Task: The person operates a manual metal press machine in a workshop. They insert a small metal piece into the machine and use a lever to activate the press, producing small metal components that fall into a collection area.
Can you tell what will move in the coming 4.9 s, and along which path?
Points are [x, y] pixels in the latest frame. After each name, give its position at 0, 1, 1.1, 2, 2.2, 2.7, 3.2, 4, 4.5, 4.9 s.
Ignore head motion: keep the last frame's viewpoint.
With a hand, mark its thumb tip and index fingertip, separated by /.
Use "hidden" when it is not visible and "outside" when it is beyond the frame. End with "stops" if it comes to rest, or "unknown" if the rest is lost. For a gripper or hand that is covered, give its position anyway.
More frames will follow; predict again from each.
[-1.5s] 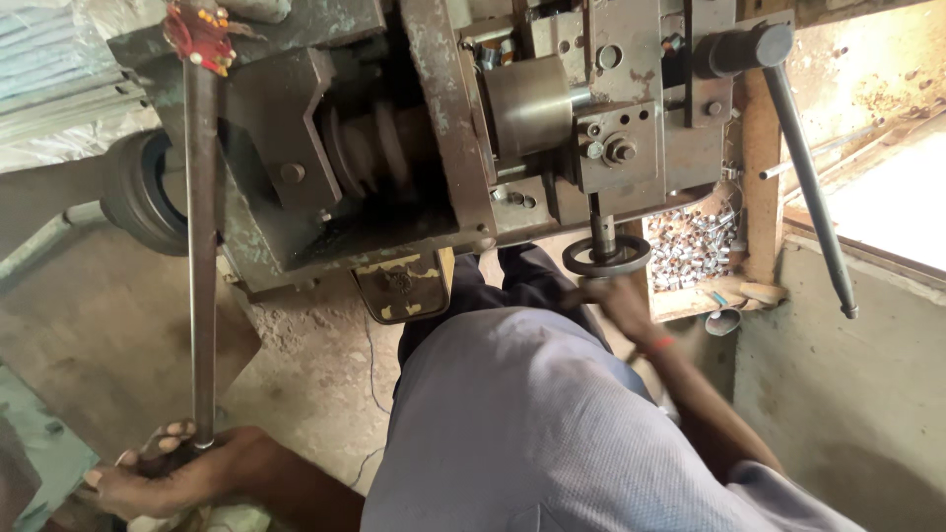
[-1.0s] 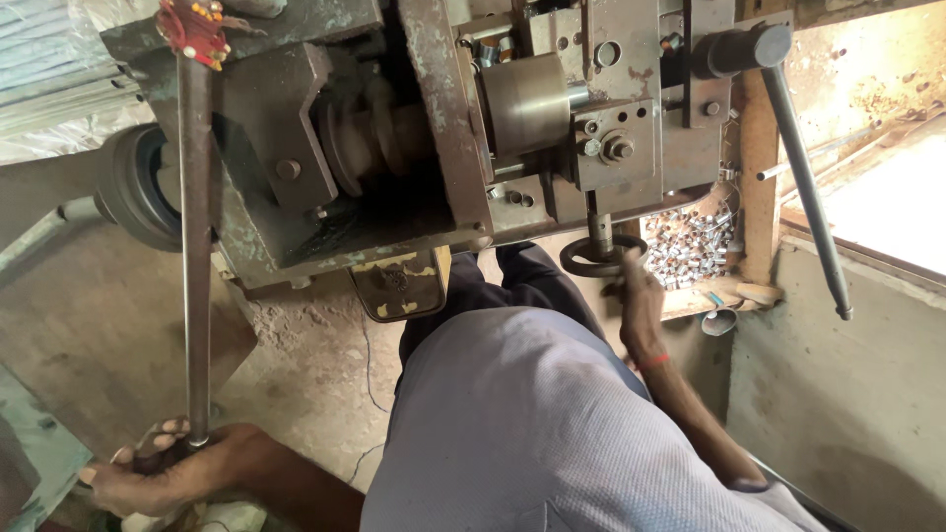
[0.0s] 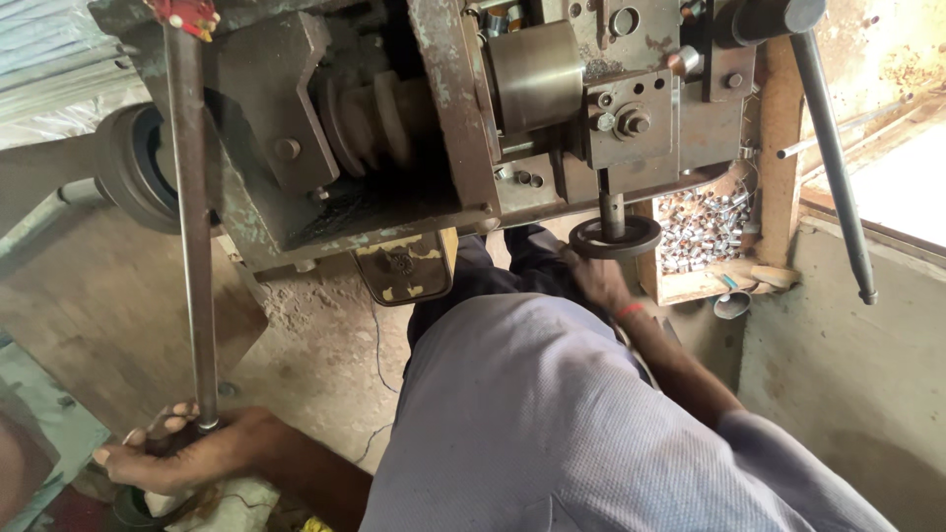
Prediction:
left hand: [170, 426]/[110, 456] [101, 478]/[140, 441] [107, 483]/[141, 442] [149, 425]/[94, 457] [162, 433]/[101, 462] [165, 424]/[99, 464] [106, 471]/[115, 446] [128, 443]/[138, 434] [108, 468]/[142, 439] [114, 463]/[79, 472]
right hand: [560, 244]/[571, 252] [634, 238]/[623, 232] [594, 242]/[592, 240] [674, 217]/[635, 249] [598, 255]/[593, 259] [582, 274]/[576, 274] [600, 272]/[589, 282] [686, 226]/[647, 252] [571, 256]/[573, 266] [592, 272]/[584, 280]

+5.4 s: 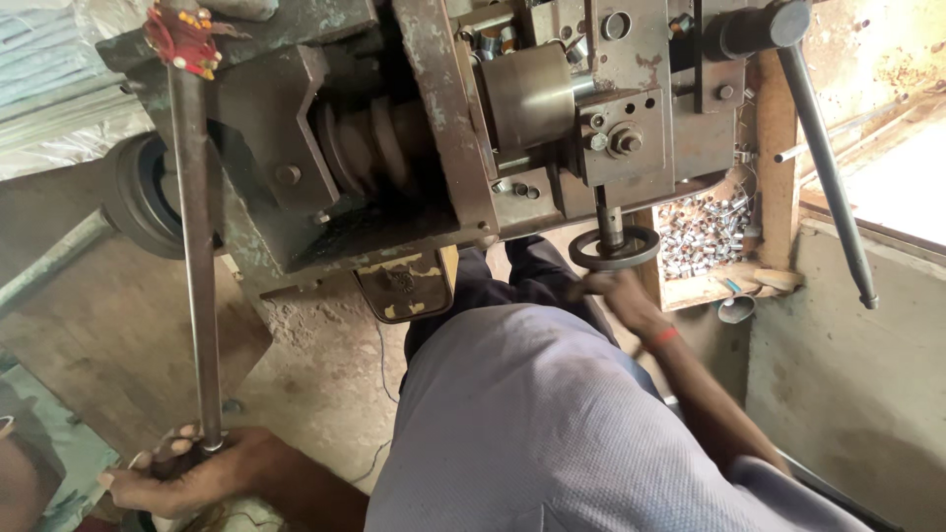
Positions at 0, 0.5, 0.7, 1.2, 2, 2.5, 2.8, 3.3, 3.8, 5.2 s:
left hand: [116, 495]/[102, 485] [122, 486]/[127, 462] [132, 481]/[114, 476] [152, 449]/[101, 486] [207, 429]/[133, 487] [156, 457]/[123, 465] [181, 435]/[106, 486] [185, 431]/[111, 486] [169, 443]/[104, 483] [193, 428]/[105, 482]
right hand: [592, 281]/[580, 296] [629, 249]/[611, 263] [667, 231]/[628, 234] [670, 224]/[644, 255] [597, 255]/[593, 250] [631, 241]/[620, 238] [619, 260]/[609, 272] [681, 226]/[634, 247] [568, 260]/[569, 265] [641, 252]/[610, 265]

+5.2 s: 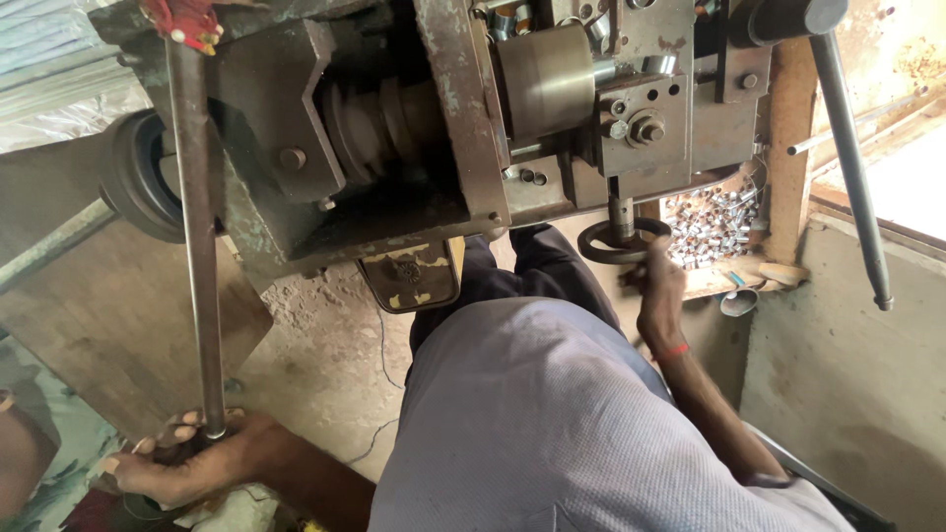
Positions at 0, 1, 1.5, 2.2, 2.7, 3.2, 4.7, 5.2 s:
left hand: [200, 413]/[112, 465] [188, 422]/[123, 463] [202, 419]/[128, 468] [130, 472]/[120, 464] [187, 411]/[109, 464] [192, 411]/[114, 460] [166, 424]/[116, 452] [167, 417]/[102, 460]
right hand: [660, 245]/[627, 258] [584, 243]/[586, 247] [612, 248]/[605, 236] [588, 262]/[586, 275] [694, 219]/[651, 244] [667, 228]/[646, 257] [626, 258]/[609, 276] [639, 241]/[638, 241]

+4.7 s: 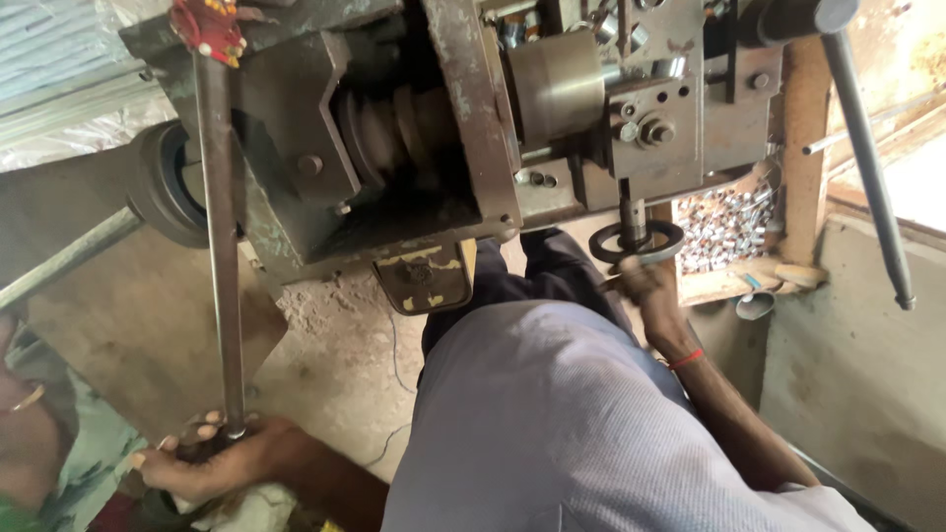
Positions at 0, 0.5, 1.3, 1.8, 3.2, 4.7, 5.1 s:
left hand: [182, 433]/[134, 461] [183, 426]/[121, 468] [217, 424]/[153, 471] [193, 425]/[131, 469] [200, 426]/[134, 468] stops
right hand: [631, 261]/[615, 279] [645, 244]/[644, 244] [579, 258]/[580, 260] [596, 272]/[595, 285] [636, 242]/[633, 240] [701, 223]/[654, 244] [706, 220]/[673, 266]

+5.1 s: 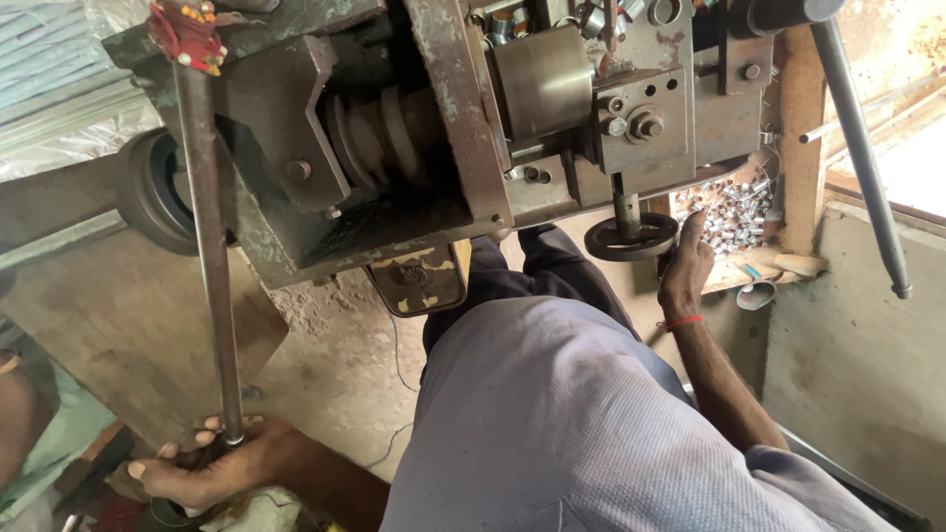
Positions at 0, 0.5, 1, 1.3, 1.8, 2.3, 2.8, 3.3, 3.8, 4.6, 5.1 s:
left hand: [197, 426]/[140, 471] [201, 422]/[136, 470] [198, 429]/[144, 466] [183, 432]/[133, 465] [153, 471]/[128, 472] [197, 422]/[131, 470] [198, 426]/[135, 473] [220, 429]/[154, 483] [196, 430]/[131, 476] stops
right hand: [706, 215]/[673, 261] [654, 242]/[647, 249] [621, 243]/[622, 232] [647, 253]/[632, 251] [695, 224]/[653, 231] [707, 219]/[672, 263] [634, 237]/[633, 241] [636, 242]/[621, 234] [626, 243]/[620, 234] [715, 219]/[676, 259] [619, 239]/[617, 231]

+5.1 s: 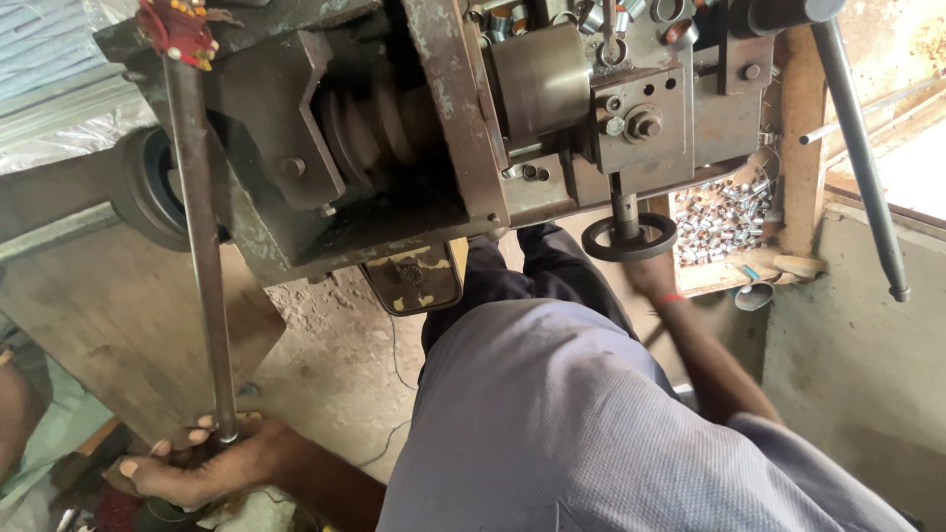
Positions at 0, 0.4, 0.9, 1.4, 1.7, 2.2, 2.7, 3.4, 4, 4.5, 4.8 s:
left hand: [185, 426]/[131, 469] [216, 425]/[156, 468] [183, 434]/[128, 467] [182, 433]/[129, 472] [172, 447]/[131, 455] [201, 426]/[140, 472] [200, 433]/[140, 473] [174, 440]/[133, 454] [181, 430]/[130, 471] [192, 425]/[136, 472] [200, 427]/[139, 468]
right hand: [615, 237]/[613, 229] [608, 248]/[605, 238] [659, 257]/[649, 253] [686, 227]/[645, 231] [700, 222]/[655, 229] [604, 260]/[601, 272] [596, 268]/[593, 276] [616, 244]/[610, 233] [708, 220]/[656, 235] [688, 232]/[658, 267] [615, 246]/[617, 247]

